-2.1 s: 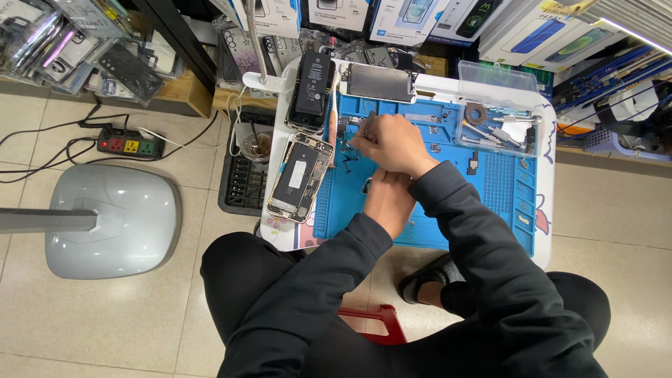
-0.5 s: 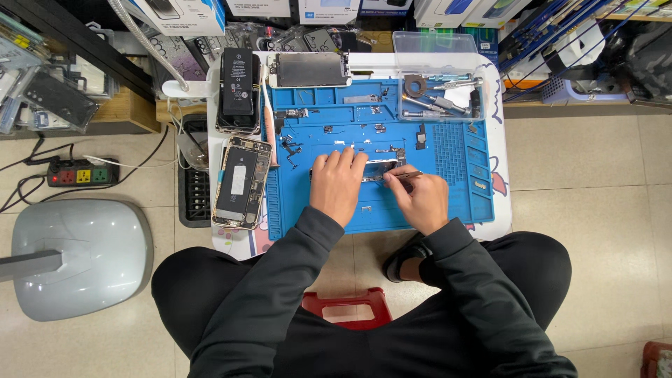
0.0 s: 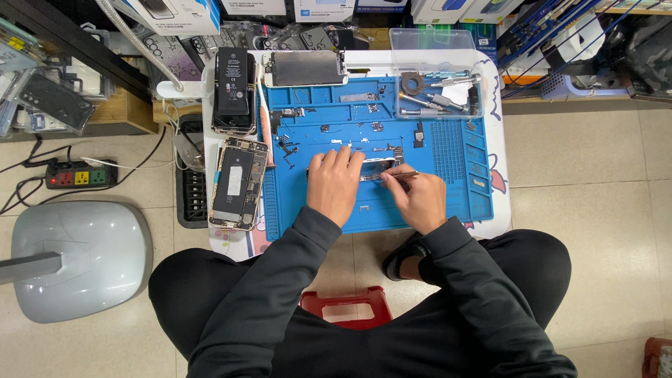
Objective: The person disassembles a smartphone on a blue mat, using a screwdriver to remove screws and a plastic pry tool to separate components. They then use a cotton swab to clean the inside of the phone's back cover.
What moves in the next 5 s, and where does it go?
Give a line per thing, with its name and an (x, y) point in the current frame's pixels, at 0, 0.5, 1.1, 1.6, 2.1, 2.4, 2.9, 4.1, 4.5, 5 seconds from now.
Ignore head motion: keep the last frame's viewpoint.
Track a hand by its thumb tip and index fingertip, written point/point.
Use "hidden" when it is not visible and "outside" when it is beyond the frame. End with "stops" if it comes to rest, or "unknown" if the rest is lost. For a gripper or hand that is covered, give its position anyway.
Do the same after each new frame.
silver phone back housing: (363, 170) (363, 169) (318, 177) (318, 176) (354, 173) (362, 172) (363, 173) (362, 178) (368, 175) (355, 174)
metal tweezers: (399, 174) (427, 168) (304, 109) (298, 111) (371, 124) (480, 131) (469, 144) (457, 144) stops
left hand: (351, 170)/(358, 159) (351, 173)/(358, 159) (353, 173)/(355, 173) (350, 172)/(353, 171) (357, 170)/(356, 162) (357, 171)/(357, 164) (366, 170)/(362, 160) (348, 169)/(339, 146) (358, 166)/(347, 147) (333, 166)/(333, 143)
right hand: (386, 173)/(385, 175) (403, 162)/(399, 169) (293, 115)/(302, 137) (288, 117)/(303, 135) (343, 125)/(336, 120) (469, 141)/(478, 108) (463, 145)/(461, 136) (383, 180)/(385, 172) (392, 170)/(390, 163) (367, 148)/(361, 148)

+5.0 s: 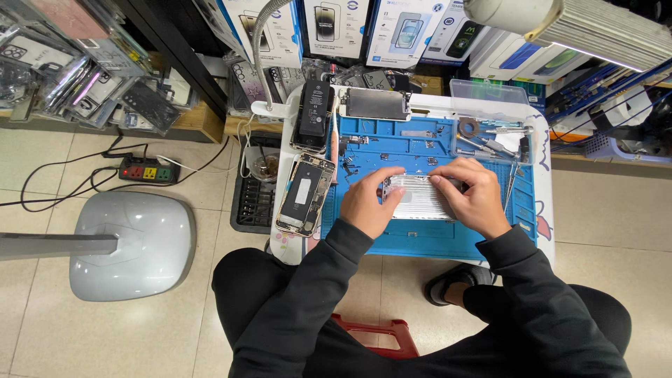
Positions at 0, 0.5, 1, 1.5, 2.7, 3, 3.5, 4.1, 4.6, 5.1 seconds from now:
silver phone back housing: (420, 197) (333, 144) (324, 143) (325, 136) (429, 237) (416, 237) (420, 235) (418, 238) (413, 230) (412, 228)
white and pink toothbrush: (335, 139) (335, 139) (337, 158) (339, 175) (483, 186) (456, 180) (452, 202) (455, 204) (460, 199) (461, 199)
left hand: (401, 188)/(403, 168) (285, 143)/(279, 126) (265, 139)/(272, 123) (265, 133)/(272, 118) (414, 184)/(442, 178) (410, 192)/(427, 187) (409, 189)/(429, 184) (406, 192)/(423, 182) (400, 185)/(426, 181) (401, 182)/(427, 177)
right hand: (434, 176)/(430, 175) (374, 128)/(371, 133) (355, 128)/(360, 130) (355, 120)/(359, 116) (454, 197)/(451, 195) (457, 184)/(452, 179) (450, 197)/(449, 198) (455, 202)/(456, 203) (459, 196)/(459, 199) (458, 194)/(456, 195)

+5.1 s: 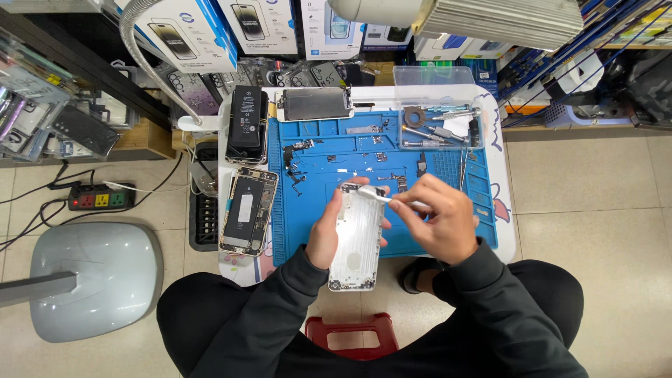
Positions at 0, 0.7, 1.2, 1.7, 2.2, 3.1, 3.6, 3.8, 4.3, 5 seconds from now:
silver phone back housing: (356, 237) (351, 234) (342, 229) (348, 232) (354, 234) (356, 235) (360, 238) (362, 243) (365, 241) (363, 233)
white and pink toothbrush: (399, 203) (398, 200) (397, 201) (390, 207) (402, 196) (395, 200) (403, 199) (399, 202) (391, 202) (386, 196)
left hand: (337, 190)/(367, 180) (337, 186)/(368, 177) (325, 182)/(356, 170) (334, 183)/(365, 174) (336, 184)/(369, 175) (339, 189)/(369, 177) (346, 192)/(376, 182) (352, 197)/(380, 188) (352, 198)/(380, 187) (343, 203)/(371, 183)
right hand: (395, 198)/(394, 199) (394, 196)/(391, 196) (398, 197)/(391, 199) (388, 205)/(387, 205) (402, 193)/(401, 195) (398, 197)/(398, 195) (405, 196)/(404, 199) (403, 197)/(403, 201) (395, 200)/(390, 199) (397, 202)/(380, 190)

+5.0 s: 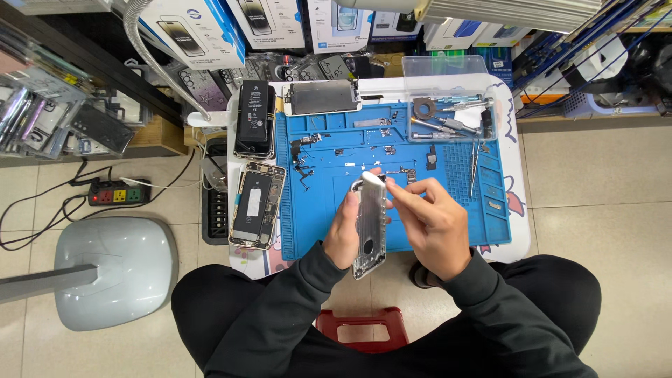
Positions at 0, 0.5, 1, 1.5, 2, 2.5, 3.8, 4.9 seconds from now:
silver phone back housing: (370, 227) (364, 199) (370, 190) stops
white and pink toothbrush: (393, 189) (403, 195) (388, 200) (387, 201) (394, 200) (398, 197) (408, 189) (413, 182)
left hand: (349, 197)/(378, 176) (371, 196)/(385, 169) stops
right hand: (404, 195)/(386, 183) (409, 201)/(400, 189) (403, 202)/(385, 197) (397, 205)/(381, 196) (404, 205)/(390, 196) (408, 202)/(393, 194) (418, 193)/(403, 184) (423, 189)/(409, 181)

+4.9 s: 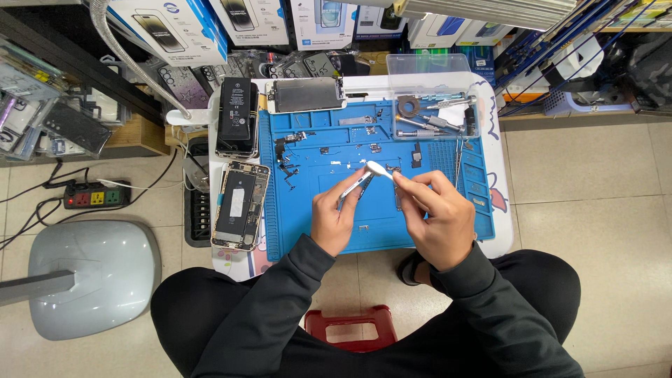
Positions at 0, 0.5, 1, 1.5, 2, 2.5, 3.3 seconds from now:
silver phone back housing: (354, 190) (349, 187) (346, 226) (339, 224) (336, 221) (338, 223) (331, 217)
white and pink toothbrush: (397, 180) (409, 173) (389, 190) (382, 208) (385, 191) (386, 190) (372, 204)
left hand: (355, 190)/(363, 171) (350, 186)/(356, 158) (323, 178)/(357, 159) (317, 177)/(351, 159) (316, 173)/(349, 156) (324, 177)/(349, 157) (304, 176)/(333, 149)
right hand: (406, 186)/(392, 178) (417, 179)/(407, 169) (394, 191)/(387, 193) (384, 204)/(379, 208) (390, 190)/(382, 192) (393, 190)/(385, 192) (376, 206)/(369, 202)

